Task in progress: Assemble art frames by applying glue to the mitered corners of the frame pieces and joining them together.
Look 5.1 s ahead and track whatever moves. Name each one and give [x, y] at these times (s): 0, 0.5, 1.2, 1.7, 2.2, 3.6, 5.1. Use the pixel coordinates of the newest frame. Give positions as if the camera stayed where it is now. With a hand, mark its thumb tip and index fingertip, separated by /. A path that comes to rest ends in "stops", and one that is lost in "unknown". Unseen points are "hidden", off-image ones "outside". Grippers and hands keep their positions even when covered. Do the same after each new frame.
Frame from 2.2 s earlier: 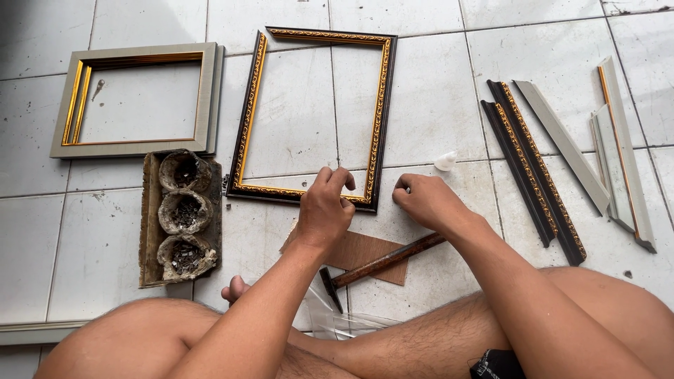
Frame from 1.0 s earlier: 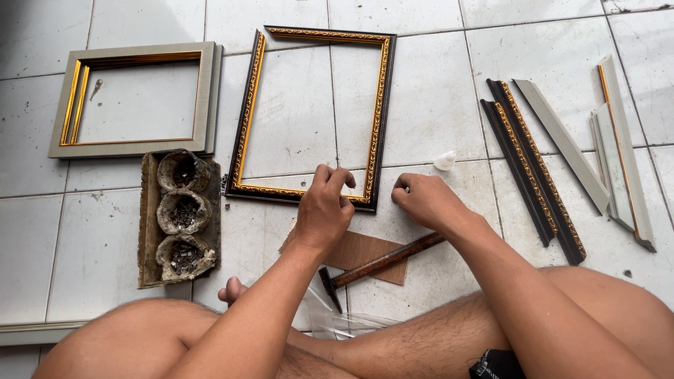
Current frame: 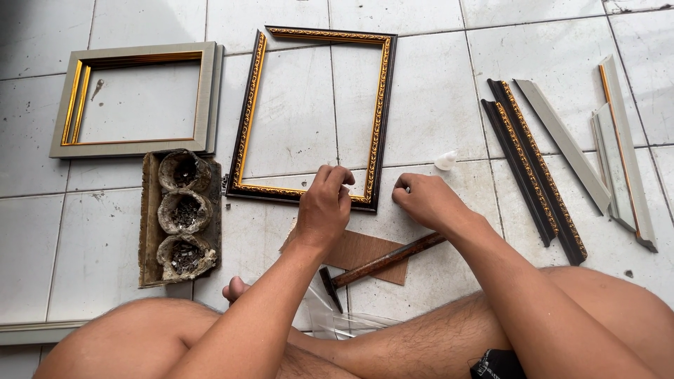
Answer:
black and gold picture frame: [314, 119] [314, 119] [318, 111] [344, 107] [358, 98] [346, 102] [339, 112]
small white glue bottle: [445, 161] [445, 161] [445, 161] [452, 162] [453, 145] [498, 128] [442, 141]
left hand: [341, 192]/[349, 183] [355, 196]/[349, 186] [363, 207]/[350, 193] [362, 214]/[343, 199] [352, 207]/[345, 191] [314, 178]/[296, 177] [272, 162]/[242, 152]
right hand: [399, 191]/[398, 195] [399, 191]/[398, 195] [472, 118]/[452, 151] [442, 178]/[450, 145] [433, 141]/[436, 136] [477, 127]/[480, 125] [421, 139]/[424, 133]

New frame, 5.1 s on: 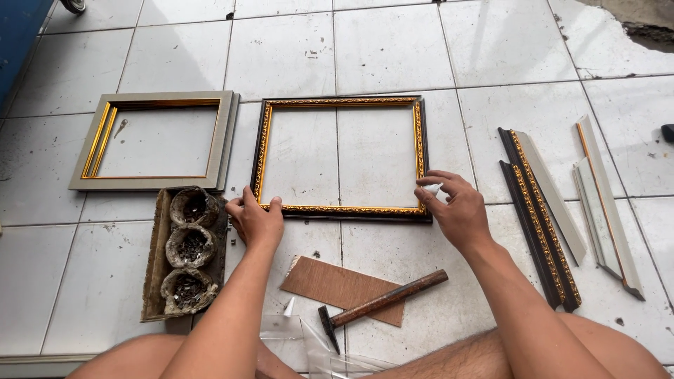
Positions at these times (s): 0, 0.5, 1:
black and gold picture frame: [341, 157] [353, 160] [350, 144]
small white glue bottle: [435, 189] [450, 181] [472, 166]
left hand: [277, 201]/[249, 190] [264, 161]/[255, 142] [377, 132]/[368, 100]
right hand: [416, 187]/[418, 181] [428, 175]/[430, 172] [456, 155]/[457, 155]

